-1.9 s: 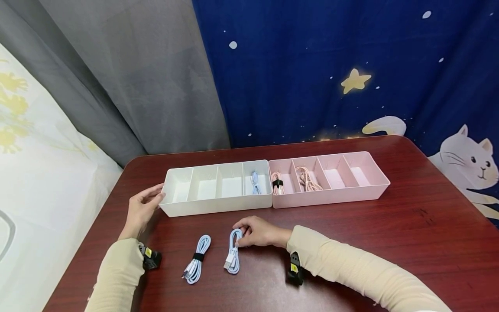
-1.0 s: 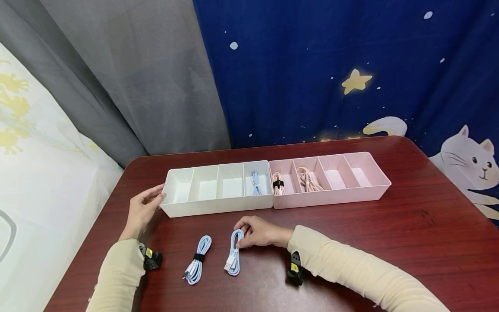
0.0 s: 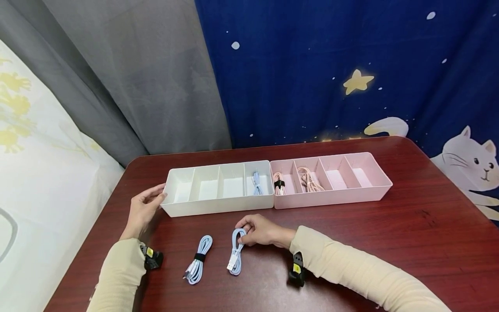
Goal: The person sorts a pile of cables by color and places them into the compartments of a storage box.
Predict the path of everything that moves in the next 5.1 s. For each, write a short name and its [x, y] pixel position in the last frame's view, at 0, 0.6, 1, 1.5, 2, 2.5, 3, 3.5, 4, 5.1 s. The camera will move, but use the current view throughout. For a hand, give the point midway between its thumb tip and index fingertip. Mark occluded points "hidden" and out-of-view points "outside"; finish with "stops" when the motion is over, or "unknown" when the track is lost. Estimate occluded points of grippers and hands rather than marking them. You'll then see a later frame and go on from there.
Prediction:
coiled light blue cable: [236, 252] [237, 251] [237, 251] [238, 251] [238, 251] [238, 252] [239, 252] [241, 250] [244, 249] [247, 237]
right hand: [233, 238] [233, 237] [232, 238] [233, 236] [232, 233] [232, 234] [233, 234] [235, 233] [237, 231] [238, 220]

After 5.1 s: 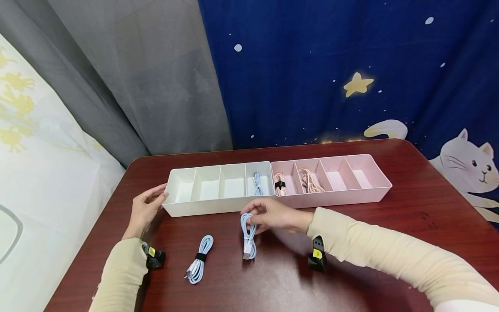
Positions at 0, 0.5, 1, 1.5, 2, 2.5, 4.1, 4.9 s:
coiled light blue cable: [249, 237] [248, 230] [245, 218] [243, 206] [241, 194] [239, 188] [233, 177] [231, 181]
right hand: [240, 219] [239, 213] [235, 201] [233, 189] [232, 177] [230, 171] [225, 161] [222, 169]

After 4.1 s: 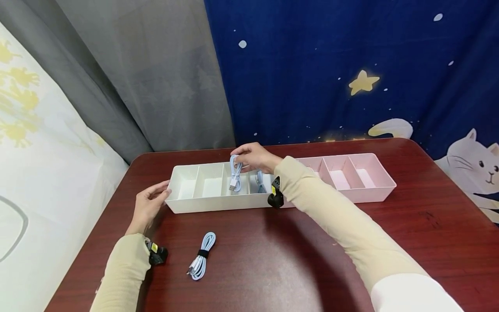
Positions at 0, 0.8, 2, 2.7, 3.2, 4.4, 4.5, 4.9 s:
coiled light blue cable: [235, 175] [234, 178] [230, 182] [230, 183] [233, 186] stops
right hand: [228, 158] [225, 166] [220, 175] stops

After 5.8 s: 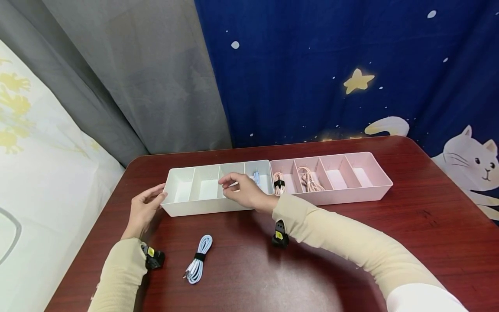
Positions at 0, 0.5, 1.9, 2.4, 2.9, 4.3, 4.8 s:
right hand: [217, 188] [214, 197] [207, 229] [205, 235] [204, 238] [203, 240] [203, 242]

